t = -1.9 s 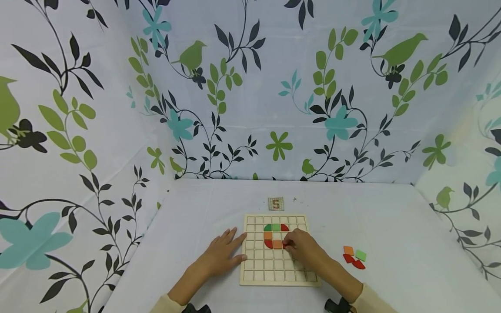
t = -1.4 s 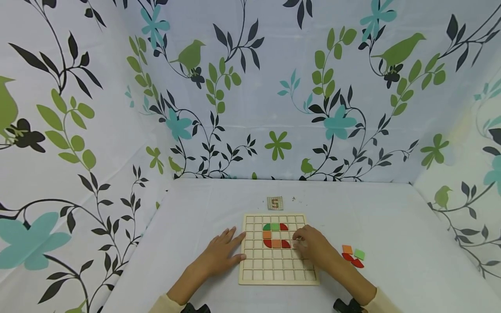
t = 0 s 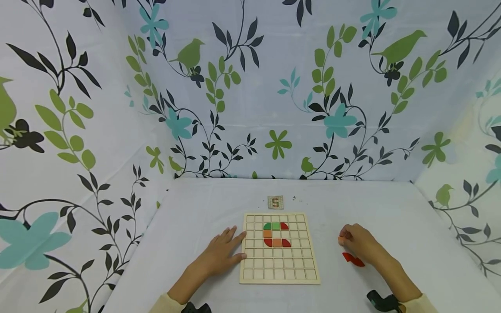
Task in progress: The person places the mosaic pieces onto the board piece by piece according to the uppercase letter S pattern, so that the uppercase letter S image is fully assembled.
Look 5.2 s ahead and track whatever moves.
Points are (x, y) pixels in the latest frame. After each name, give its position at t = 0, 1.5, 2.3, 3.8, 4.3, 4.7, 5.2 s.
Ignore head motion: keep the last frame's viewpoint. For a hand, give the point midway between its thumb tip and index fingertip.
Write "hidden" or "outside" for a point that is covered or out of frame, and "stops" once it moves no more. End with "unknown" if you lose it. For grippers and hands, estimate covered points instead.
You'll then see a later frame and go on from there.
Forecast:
orange square mosaic piece: (342, 240) (328, 236) (291, 246) (286, 252) stops
right hand: (335, 240) (321, 236) (284, 246) (281, 253) (302, 249) (334, 253) (335, 251)

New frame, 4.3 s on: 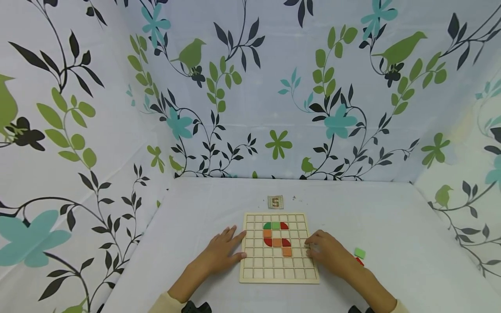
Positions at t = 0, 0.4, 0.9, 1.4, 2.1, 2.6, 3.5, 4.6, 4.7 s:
red quarter-circle mosaic piece: (347, 256) (347, 256) (343, 251) (337, 250) (335, 249) (325, 241) (292, 254) (287, 262) (287, 262)
right hand: (302, 248) (334, 253) (334, 251) (329, 250) (327, 251) (317, 244) (285, 259) (283, 263) (283, 263)

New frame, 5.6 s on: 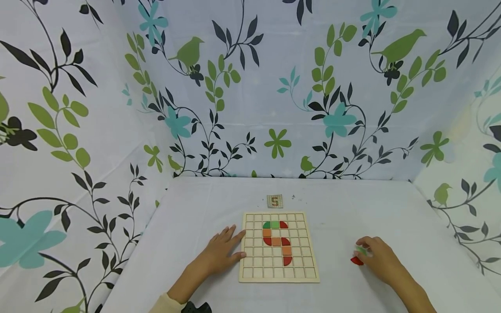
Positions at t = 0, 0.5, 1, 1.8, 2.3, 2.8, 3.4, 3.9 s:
light green square mosaic piece: (361, 250) (359, 248) (357, 247) (348, 241) (327, 234) (292, 244) (278, 261) (278, 262)
right hand: (350, 249) (350, 248) (349, 247) (341, 242) (319, 235) (284, 244) (272, 265) (273, 266)

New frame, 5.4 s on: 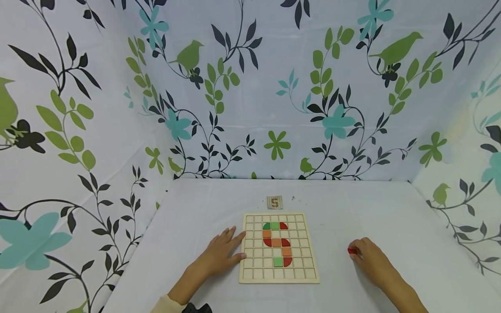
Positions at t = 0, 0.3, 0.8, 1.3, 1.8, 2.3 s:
red quarter-circle mosaic piece: (352, 251) (346, 245) (329, 237) (308, 233) (274, 249) hidden
right hand: (344, 255) (338, 247) (323, 239) (301, 236) (268, 251) unknown

